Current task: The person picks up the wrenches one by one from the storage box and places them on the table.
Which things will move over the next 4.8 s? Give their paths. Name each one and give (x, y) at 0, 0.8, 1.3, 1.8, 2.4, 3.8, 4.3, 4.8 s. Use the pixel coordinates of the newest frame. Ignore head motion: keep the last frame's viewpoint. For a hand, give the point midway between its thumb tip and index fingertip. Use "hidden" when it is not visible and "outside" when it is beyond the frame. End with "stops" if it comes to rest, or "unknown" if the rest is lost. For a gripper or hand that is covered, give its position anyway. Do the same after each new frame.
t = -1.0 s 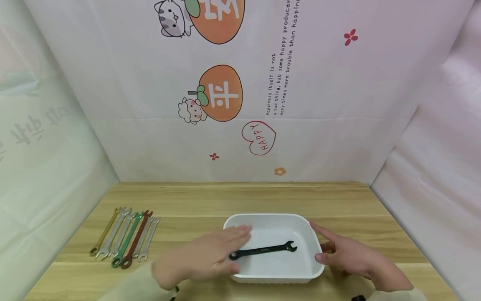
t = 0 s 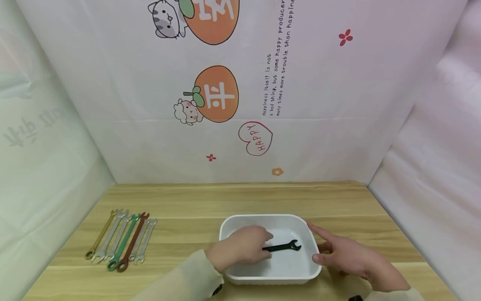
black combination wrench: (267, 249) (267, 252) (265, 252) (262, 250) (260, 229) (186, 243) (185, 248) (174, 248)
left hand: (275, 252) (272, 254) (269, 254) (270, 247) (268, 224) (193, 235) (191, 240) (180, 249)

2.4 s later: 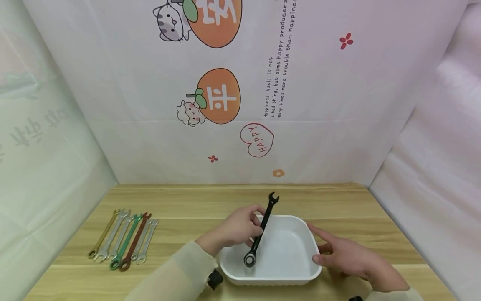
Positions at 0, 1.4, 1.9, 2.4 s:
black combination wrench: (262, 229) (188, 243) (187, 248) (176, 247)
left hand: (269, 225) (194, 236) (192, 240) (181, 249)

